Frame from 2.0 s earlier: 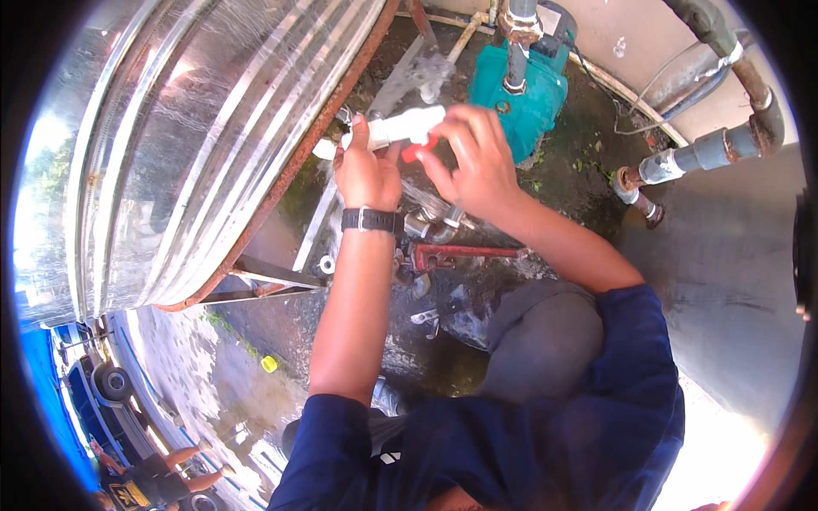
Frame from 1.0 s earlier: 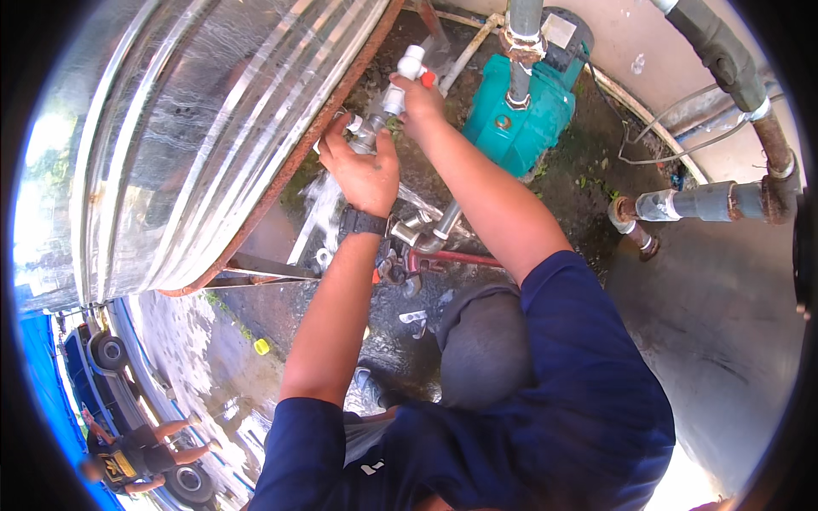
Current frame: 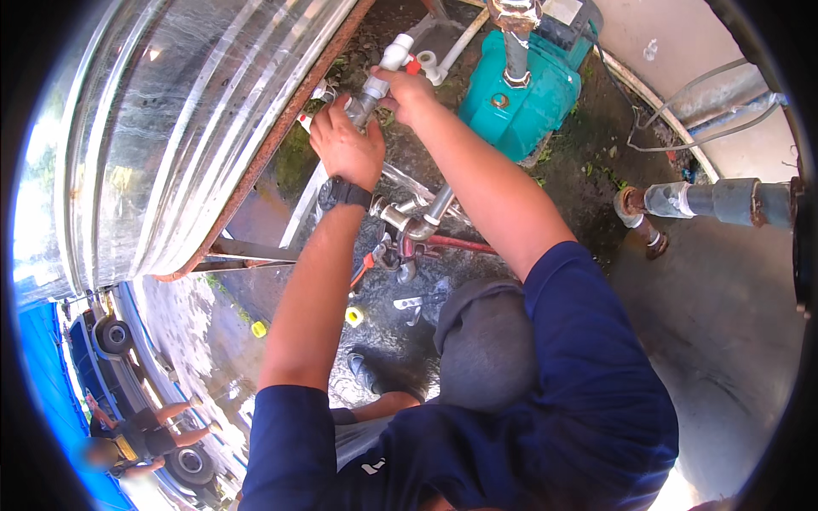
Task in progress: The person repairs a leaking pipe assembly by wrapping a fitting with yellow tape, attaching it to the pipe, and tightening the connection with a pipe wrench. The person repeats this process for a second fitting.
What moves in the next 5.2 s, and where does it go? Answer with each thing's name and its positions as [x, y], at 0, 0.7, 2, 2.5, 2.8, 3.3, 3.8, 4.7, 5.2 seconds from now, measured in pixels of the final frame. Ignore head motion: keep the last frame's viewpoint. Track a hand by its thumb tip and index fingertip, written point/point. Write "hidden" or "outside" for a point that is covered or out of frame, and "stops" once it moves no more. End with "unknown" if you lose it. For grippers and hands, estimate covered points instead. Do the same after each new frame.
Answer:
white plastic valve with red handle: [390, 64] [398, 58] [398, 47] [395, 51] [392, 53] [396, 56] [399, 66] [417, 67] [420, 74]
left hand: [370, 123]/[346, 96] [349, 74]/[352, 64] [384, 90]/[359, 49] [388, 91]/[370, 77] [386, 88]/[365, 75] [380, 103]/[365, 80] [373, 223]/[370, 218] [416, 252]/[421, 251] [416, 256]/[421, 255]
right hand: [373, 70]/[384, 70] [360, 72]/[381, 80] [368, 66]/[383, 79] [375, 66]/[390, 74] [382, 60]/[393, 74] [373, 67]/[379, 79] [391, 66]/[385, 71] [404, 49]/[398, 47] [399, 40]/[392, 43]

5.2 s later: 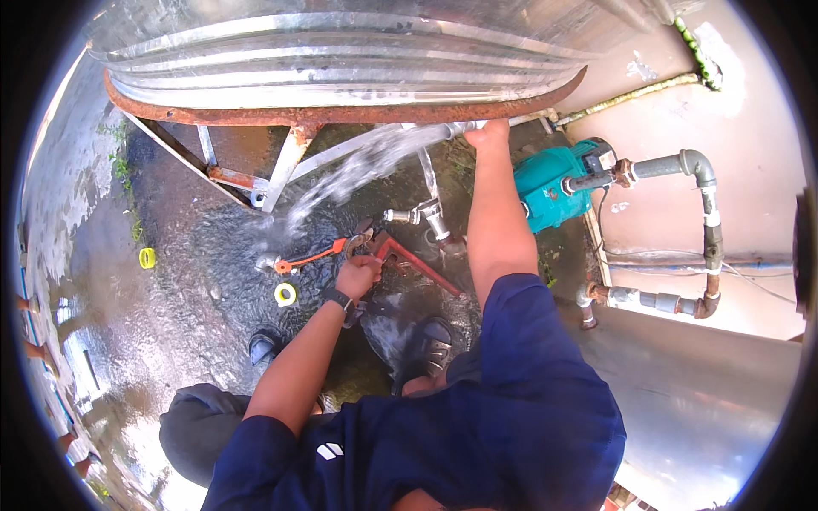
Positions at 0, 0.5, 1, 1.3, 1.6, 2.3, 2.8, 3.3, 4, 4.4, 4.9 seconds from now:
white plastic valve with red handle: [478, 124] [480, 114] [493, 113] stops
orange and black handled wrench: [320, 255] [320, 255] [320, 255] [320, 255] [320, 255] [320, 246] [303, 239] [465, 214] [481, 200] [483, 182] [497, 130]
dark metal pliers: [369, 304] [369, 304] [369, 304] [368, 297] [367, 289] [389, 260] [410, 258] [521, 164] [533, 173] [522, 170] [548, 183]
short metal pipe fitting: [366, 272] [366, 272] [366, 272] [366, 272] [366, 272] [358, 248] [330, 243] [306, 253] [280, 264] stops
left hand: [379, 262]/[380, 264] [394, 269]/[392, 275] [346, 277]/[336, 284] [355, 315]/[349, 294] [354, 315]/[349, 291] [322, 260]/[318, 242] [336, 240]/[325, 236] [472, 168]/[481, 186] [498, 160]/[489, 166] [472, 140]/[482, 149] [465, 108]/[487, 104]
right hand: [494, 94]/[481, 88] [490, 88]/[481, 96] [464, 141]/[471, 133] [366, 322]/[365, 299] [373, 317]/[371, 304] [380, 276]/[385, 273] [406, 283]/[403, 282] [517, 166]/[510, 182] [521, 174]/[510, 182] [516, 169]/[502, 180] [572, 163]/[534, 163]

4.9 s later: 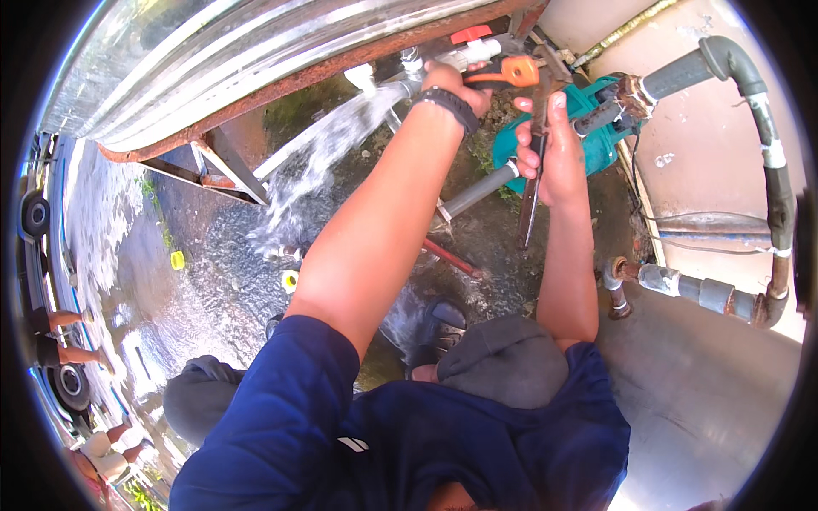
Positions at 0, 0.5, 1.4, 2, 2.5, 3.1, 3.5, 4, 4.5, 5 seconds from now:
orange and black handled wrench: [483, 78] [490, 130] [487, 130] [479, 134] [487, 133] [484, 135] [487, 132] [488, 134] [474, 133] [472, 136]
dark metal pliers: [539, 128] [545, 138] [528, 123] [490, 85] [482, 87] [485, 79] [498, 82] [519, 89] [522, 74] [504, 33]
left hand: [438, 61]/[462, 51] [460, 82]/[468, 90] [445, 80]/[466, 100] [484, 110]/[481, 125] [486, 114]/[494, 124] [488, 119]/[490, 127] [489, 116]/[497, 129] [487, 115]/[498, 130] [488, 129]/[496, 137] [481, 113]/[483, 128]
right hand: [560, 94]/[519, 106] [553, 101]/[525, 108] [488, 77]/[494, 95] [476, 88]/[489, 104] [468, 96]/[469, 105] [477, 90]/[494, 92] [483, 76]/[494, 88] [533, 106]/[538, 109] [546, 87]/[541, 80] [533, 25]/[540, 35]

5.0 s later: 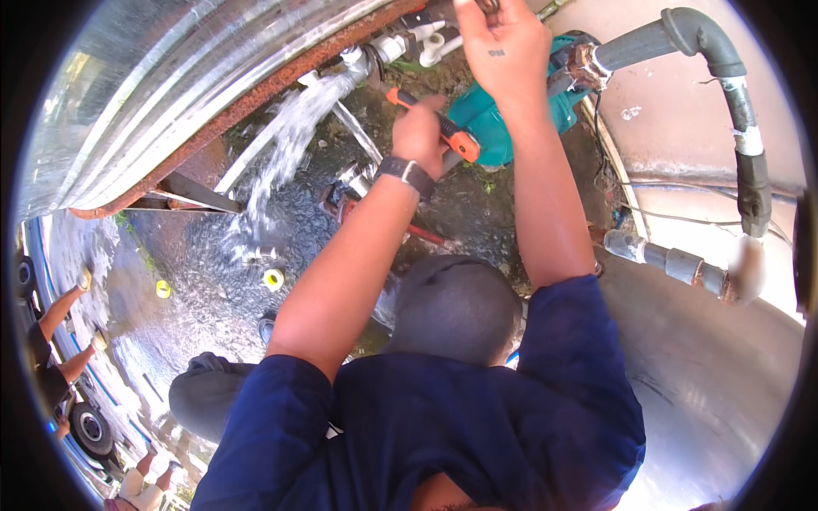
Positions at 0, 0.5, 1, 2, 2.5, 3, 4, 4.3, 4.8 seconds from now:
white plastic valve with red handle: [409, 36] [409, 36] [409, 36] [409, 36] [409, 36] [409, 36] [414, 22] [411, 19] [407, 39]
dark metal pliers: [441, 10] [453, 67] hidden hidden [407, 75] [412, 67] [419, 91] [422, 87] [422, 82]
left hand: [428, 92]/[433, 105] [371, 63]/[407, 70] [391, 88]/[408, 103] [393, 92]/[393, 109] [420, 108]/[430, 124] [420, 103]/[426, 112] [448, 39]/[414, 21] [423, 33]/[429, 21] [499, 174]/[485, 143]
right hand: [470, 0]/[479, 9] [486, 105]/[498, 94] [409, 53]/[422, 61] [401, 140]/[403, 134] [396, 78]/[397, 74] [404, 81]/[410, 83] [410, 124]/[425, 100] [444, 158]/[434, 149] [458, 161]/[440, 146]

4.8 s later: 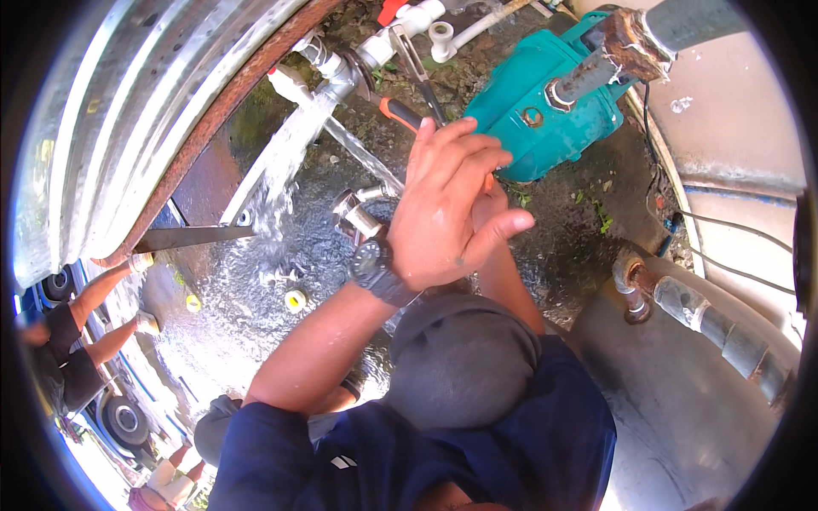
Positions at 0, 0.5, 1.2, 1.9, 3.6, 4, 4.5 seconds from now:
orange and black handled wrench: [409, 119] [409, 118] [422, 117] [422, 117] [422, 117] [422, 117] [453, 129]
dark metal pliers: [424, 84] [430, 87] [439, 176] [425, 157] [425, 157] [425, 157] hidden
red pipe wrench: [430, 251] [430, 251] [430, 251] [391, 236] [501, 59] [577, 64] [456, 79]
left hand: [521, 206]/[501, 164] [500, 179]/[496, 171] [299, 218]/[306, 219] [371, 247]/[377, 258] [441, 51]/[452, 32] [481, 57]/[513, 45] [417, 97]/[407, 81]
right hand: [484, 174]/[461, 156] [527, 188]/[486, 164] [471, 211]/[473, 217] [421, 266]/[435, 254] [648, 152]/[642, 159] [721, 135]/[738, 145] [558, 103]/[605, 93]

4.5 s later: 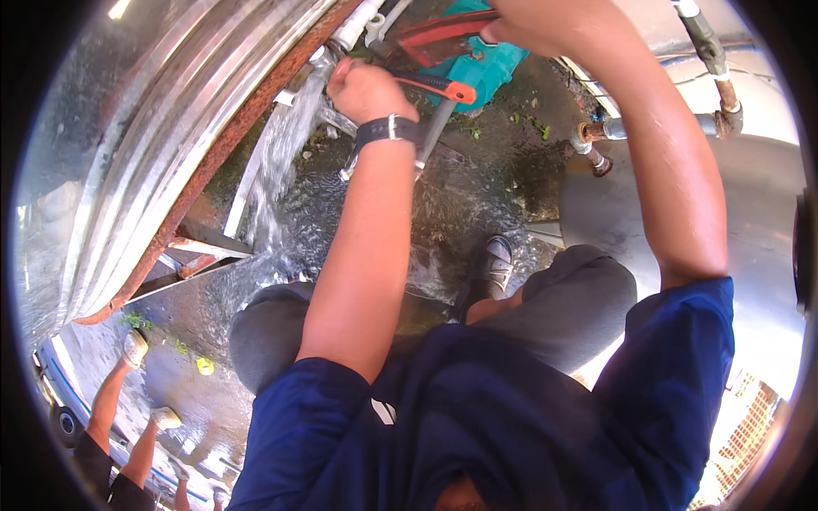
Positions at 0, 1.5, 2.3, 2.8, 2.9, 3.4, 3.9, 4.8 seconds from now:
orange and black handled wrench: [419, 82] [405, 85] [403, 81] stops
red pipe wrench: [441, 31] [429, 45] [425, 10] outside outside [444, 53] [448, 36] [479, 24]
left hand: [382, 68]/[368, 60] [372, 61]/[368, 56] [371, 60]/[370, 53] [365, 61]/[366, 50] [366, 61]/[366, 50] [368, 61]/[363, 50] [367, 63]/[364, 51] [410, 73]/[411, 78]
right hand: [507, 28]/[528, 19] [482, 79]/[500, 84] outside/[487, 0] outside outside [507, 69]/[497, 73] [513, 40]/[498, 46] [544, 18]/[508, 26]

